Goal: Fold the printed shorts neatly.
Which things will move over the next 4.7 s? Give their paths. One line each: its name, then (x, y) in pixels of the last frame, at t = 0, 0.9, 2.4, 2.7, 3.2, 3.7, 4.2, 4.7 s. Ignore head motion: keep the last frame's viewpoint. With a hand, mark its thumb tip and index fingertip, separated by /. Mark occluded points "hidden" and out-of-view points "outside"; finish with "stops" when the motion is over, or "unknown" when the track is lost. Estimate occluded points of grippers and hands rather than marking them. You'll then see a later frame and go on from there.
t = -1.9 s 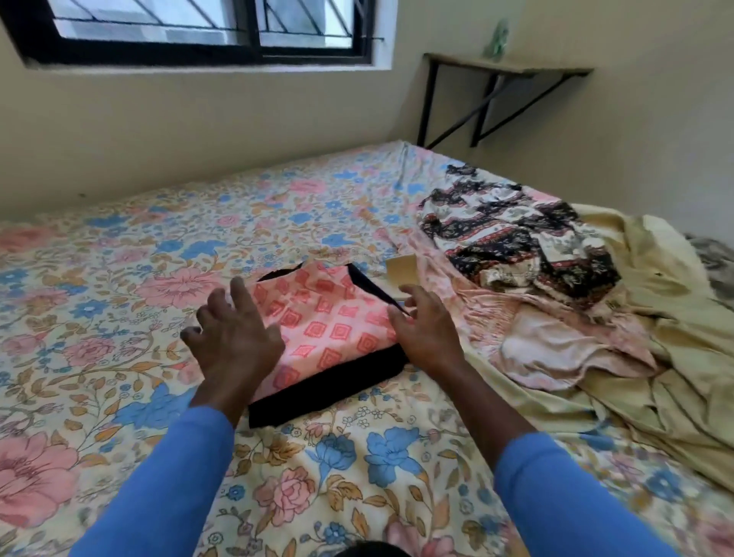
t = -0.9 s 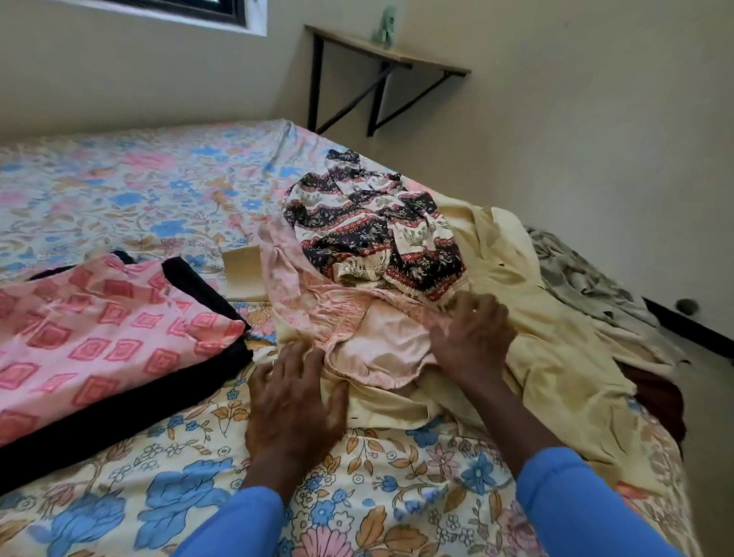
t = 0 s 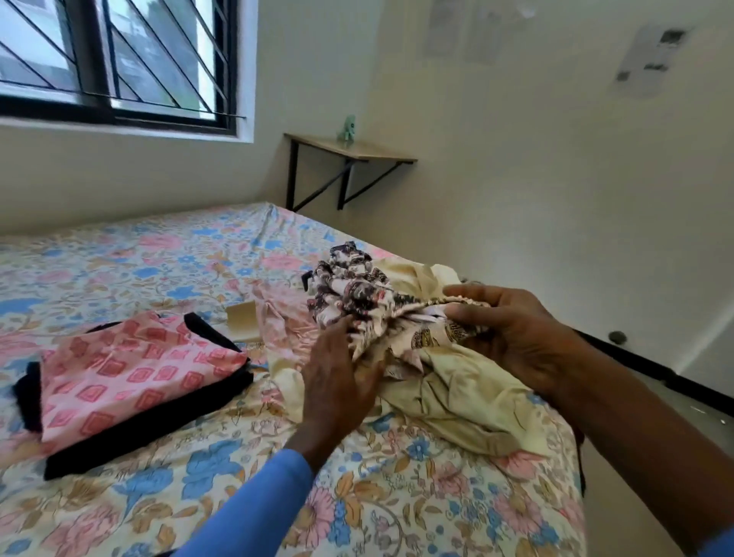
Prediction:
elephant-print pants: (373, 304) (367, 386) (395, 362) (471, 361) (613, 249) (574, 351) (465, 453) (432, 541)
left hand: (382, 361)/(354, 325) (358, 506)/(363, 489) (483, 460)/(503, 455) (571, 331)/(596, 310) unknown
right hand: (453, 323)/(444, 303) outside/(487, 525) (498, 460)/(494, 448) (556, 371)/(576, 304) unknown

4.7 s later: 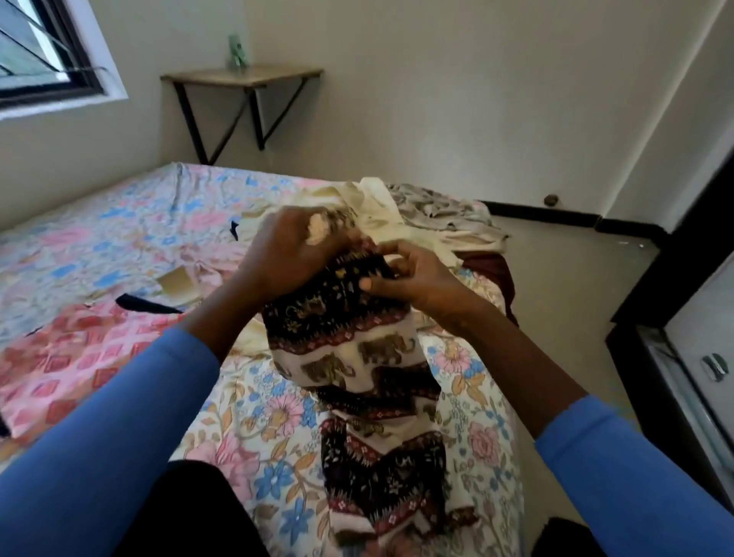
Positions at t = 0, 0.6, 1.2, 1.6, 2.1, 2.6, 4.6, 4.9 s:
elephant-print pants: (373, 396) (352, 403) (349, 360) (339, 361) (312, 358) (327, 358) (312, 353) (293, 339)
left hand: (356, 228)/(342, 240) (270, 261)/(270, 281) (223, 260)/(214, 283) (224, 260)/(225, 281) (239, 277)/(231, 283) (263, 273)/(268, 279) (192, 265)/(185, 270) (210, 260)/(196, 273)
right hand: (363, 280)/(372, 260) (387, 381)/(387, 394) (416, 287)/(409, 294) (391, 339)/(402, 336) (335, 381)/(349, 387) (350, 333)/(353, 345) (356, 272)/(350, 259) (340, 273)/(335, 260)

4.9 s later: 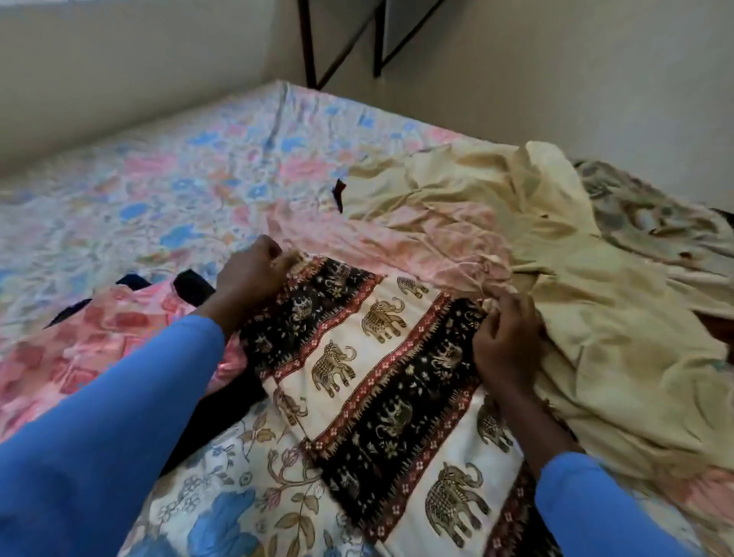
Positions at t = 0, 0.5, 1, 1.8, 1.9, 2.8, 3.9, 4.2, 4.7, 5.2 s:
elephant-print pants: (401, 408) (400, 412) (470, 456) (522, 507) (521, 511) outside outside (520, 537) (512, 508) outside
left hand: (303, 250)/(281, 260) (296, 286)/(259, 258) outside/(527, 536) outside outside outside (502, 554)/(521, 477) (478, 475)/(484, 436) outside outside
right hand: (497, 318)/(490, 291) (426, 388)/(451, 349) outside outside outside outside outside outside outside outside

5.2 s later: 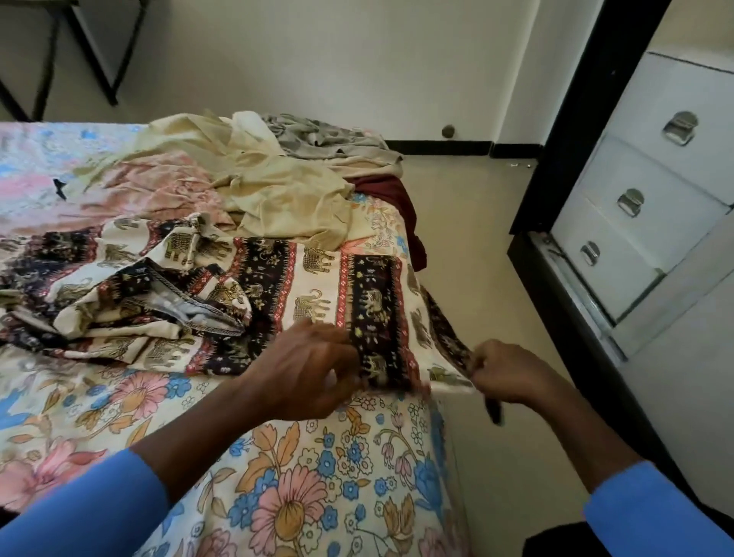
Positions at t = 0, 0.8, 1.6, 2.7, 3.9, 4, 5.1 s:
elephant-print pants: (241, 304) (262, 320) (272, 317) (215, 296) (236, 293) (253, 292) (198, 281)
left hand: (362, 371)/(350, 375) (323, 225)/(309, 208) (330, 242)/(327, 235) (134, 296)/(106, 264) (277, 329)/(274, 319) (282, 343)/(281, 322) (208, 312)/(199, 326)
right hand: (474, 381)/(471, 377) (381, 255)/(390, 262) (419, 256)/(420, 259) (224, 332)/(226, 315) (503, 306)/(494, 301) (513, 306)/(508, 306) (191, 211)/(202, 192)

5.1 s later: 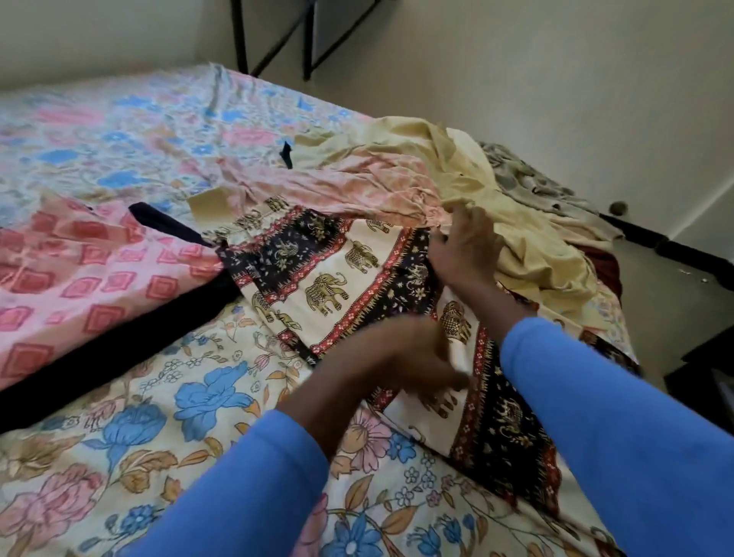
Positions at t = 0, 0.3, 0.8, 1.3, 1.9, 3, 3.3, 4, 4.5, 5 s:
elephant-print pants: (430, 316) (446, 324) (389, 338) (355, 342) (409, 319) (426, 337) (453, 353) (470, 356) (471, 363) (485, 372)
left hand: (468, 375)/(442, 380) (278, 266)/(237, 262) (232, 256)/(196, 246) (205, 257)/(182, 239) (408, 329)/(380, 294) (573, 477)/(557, 392) outside/(633, 507) outside outside outside
right hand: (433, 231)/(448, 215) (340, 309)/(352, 270) (312, 184)/(319, 200) (269, 198)/(274, 196) (442, 257)/(441, 268) (622, 388)/(613, 377) (665, 386)/(654, 392) (644, 378)/(645, 381) (655, 394)/(651, 402) (724, 374)/(717, 376)

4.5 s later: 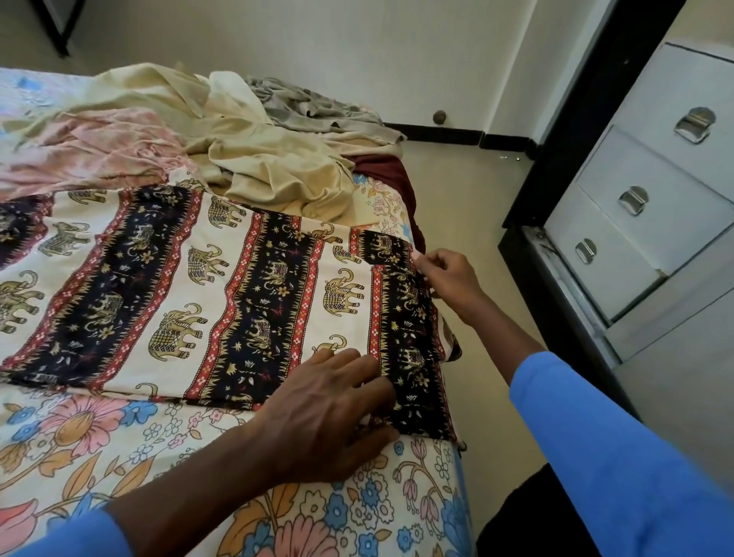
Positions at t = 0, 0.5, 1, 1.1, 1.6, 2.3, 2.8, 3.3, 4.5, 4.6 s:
elephant-print pants: (212, 299) (229, 302) (223, 295) (248, 316) (262, 305) (247, 313) (208, 314) (138, 283) (144, 266) (148, 262)
left hand: (400, 433)/(390, 407) (396, 421)/(385, 407) (353, 253)/(356, 237) (328, 235)/(329, 216) (409, 323)/(395, 298) (488, 447)/(473, 424) (460, 352)/(475, 361) (199, 255)/(220, 270) (154, 313)/(144, 267) (145, 312)/(141, 266)
right hand: (412, 261)/(418, 269) (458, 224)/(456, 227) (422, 254)/(422, 253) (415, 260)/(418, 259) (428, 303)/(433, 317) (515, 375)/(499, 387) (464, 302)/(448, 314) (228, 200)/(222, 196) (316, 192)/(314, 181) (329, 184)/(335, 182)

